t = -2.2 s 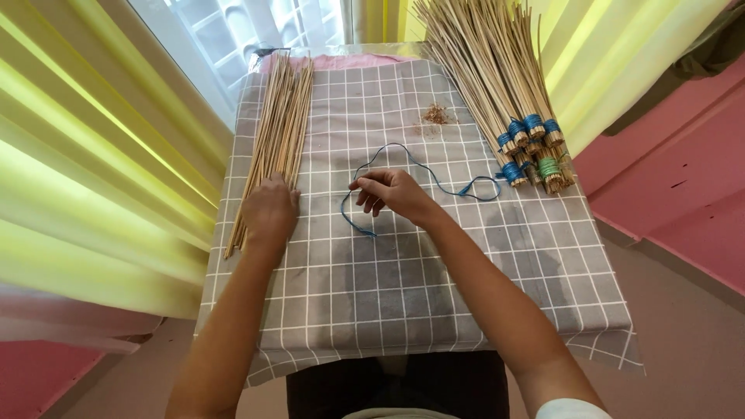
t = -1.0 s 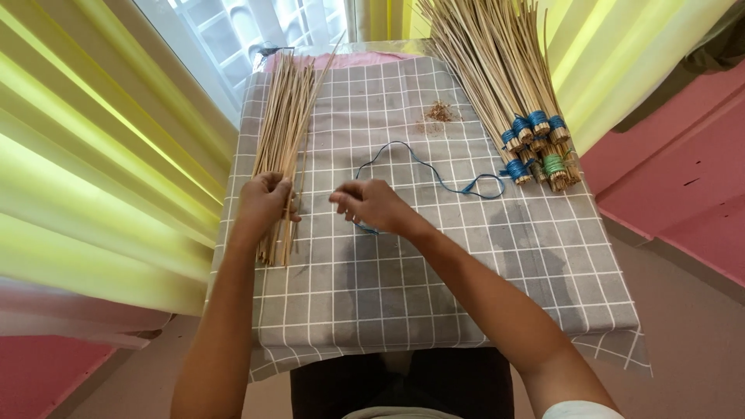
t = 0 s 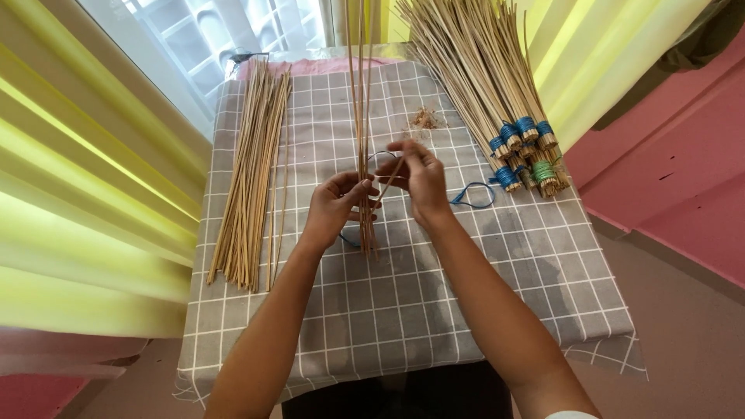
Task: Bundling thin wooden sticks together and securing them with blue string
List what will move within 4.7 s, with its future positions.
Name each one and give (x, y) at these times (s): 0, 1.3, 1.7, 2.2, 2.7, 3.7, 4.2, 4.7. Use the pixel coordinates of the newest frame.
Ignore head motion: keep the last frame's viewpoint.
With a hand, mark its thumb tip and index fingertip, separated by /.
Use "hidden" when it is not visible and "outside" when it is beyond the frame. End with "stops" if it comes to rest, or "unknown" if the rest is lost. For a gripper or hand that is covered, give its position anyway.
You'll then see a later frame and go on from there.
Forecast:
small bunch of thin wooden sticks: (362, 128) (373, 141) (376, 141) (389, 137) (387, 141) (373, 148) (374, 148) (364, 147)
left hand: (370, 180)/(371, 176) (367, 186)/(370, 180) (366, 186)/(365, 175) (349, 179)/(355, 181) (291, 196)/(281, 198) (281, 199)/(262, 196) (313, 171)/(310, 173) (279, 192)/(267, 190)
right hand: (407, 140)/(389, 146) (394, 154)/(388, 159) (389, 157)/(380, 163) (378, 162)/(372, 172) (383, 161)/(377, 173) (364, 179)/(359, 188) (364, 175)/(353, 184) (359, 180)/(356, 192)

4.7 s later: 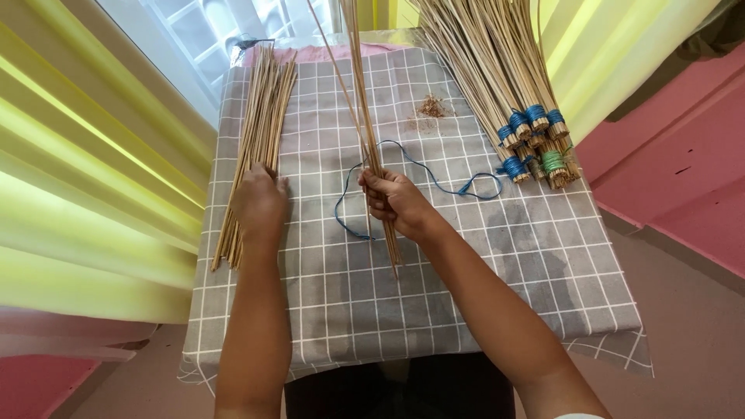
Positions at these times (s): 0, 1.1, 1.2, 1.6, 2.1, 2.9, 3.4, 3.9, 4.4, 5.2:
small bunch of thin wooden sticks: (369, 134) (347, 139) (359, 139) (370, 138) (373, 137) (344, 139) (311, 132) (314, 136) stops
left hand: (283, 179)/(271, 177) (331, 164)/(332, 165) (304, 165)/(301, 169) (270, 184)/(257, 184) (270, 159)/(267, 161) (346, 167)/(356, 162) (330, 156)/(333, 145) (335, 162)/(329, 151) stops
right hand: (364, 168)/(361, 180) (352, 177)/(354, 195) (359, 173)/(360, 191) (365, 165)/(363, 184) (371, 164)/(365, 181) (349, 182)/(343, 192) (343, 187)/(334, 199) (348, 183)/(333, 194) (345, 182)/(340, 190) (351, 181)/(349, 187)

